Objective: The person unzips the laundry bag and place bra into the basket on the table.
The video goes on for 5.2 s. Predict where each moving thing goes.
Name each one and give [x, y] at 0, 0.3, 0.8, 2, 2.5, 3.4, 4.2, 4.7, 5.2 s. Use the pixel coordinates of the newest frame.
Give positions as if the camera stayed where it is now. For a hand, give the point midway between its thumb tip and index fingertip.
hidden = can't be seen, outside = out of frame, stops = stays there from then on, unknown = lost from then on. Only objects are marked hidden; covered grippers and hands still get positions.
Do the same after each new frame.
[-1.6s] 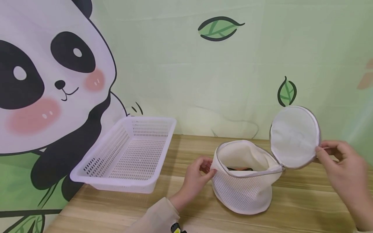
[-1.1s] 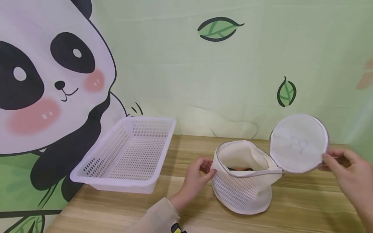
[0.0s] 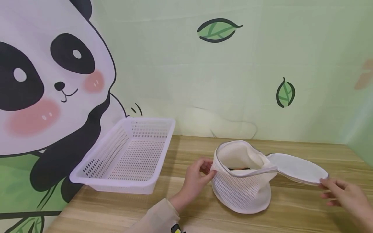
left hand: [211, 164] [211, 164] [211, 164] [212, 164] [212, 164] [212, 164] [217, 169] [219, 169] [217, 162]
right hand: [304, 177] [299, 182] [298, 185] [289, 166] [274, 168] [268, 170] [264, 168] [265, 169] [265, 173]

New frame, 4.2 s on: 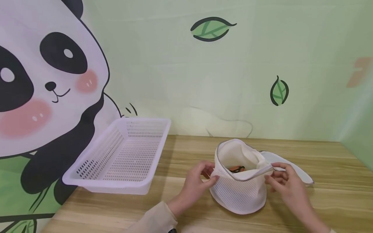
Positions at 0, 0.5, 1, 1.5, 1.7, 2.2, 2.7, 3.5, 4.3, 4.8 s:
white mesh laundry bag with round lid: [240, 177] [241, 177] [241, 177] [240, 178] [239, 178] [240, 179] [238, 181] [237, 182] stops
orange bra with black straps: [235, 170] [235, 170] [235, 170] [235, 170] [235, 170] [235, 170] [235, 170] [235, 170] [248, 175] [242, 175]
left hand: [213, 167] [215, 167] [212, 161] [219, 154] [232, 152] [245, 158] [239, 163] [234, 165] [231, 168] [230, 169]
right hand: [260, 166] [260, 167] [260, 171] [258, 173] [258, 174] [258, 174] [256, 176] [255, 178] stops

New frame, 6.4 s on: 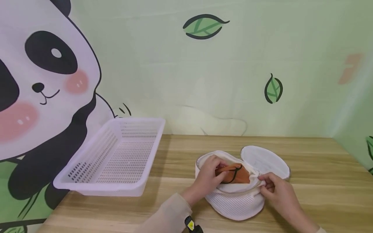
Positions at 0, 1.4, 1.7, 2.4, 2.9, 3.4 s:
orange bra with black straps: [234, 174] [230, 160] [230, 156] [223, 140] [216, 126] [200, 112]
left hand: [222, 165] [210, 147] [209, 144] [204, 127] [198, 112] [184, 98]

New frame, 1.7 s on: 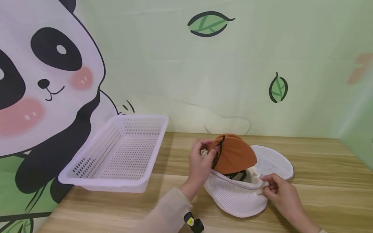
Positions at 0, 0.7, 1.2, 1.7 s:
orange bra with black straps: [233, 155] [226, 139] [219, 125] [203, 110]
left hand: [212, 142] [207, 125] [201, 110] [187, 96]

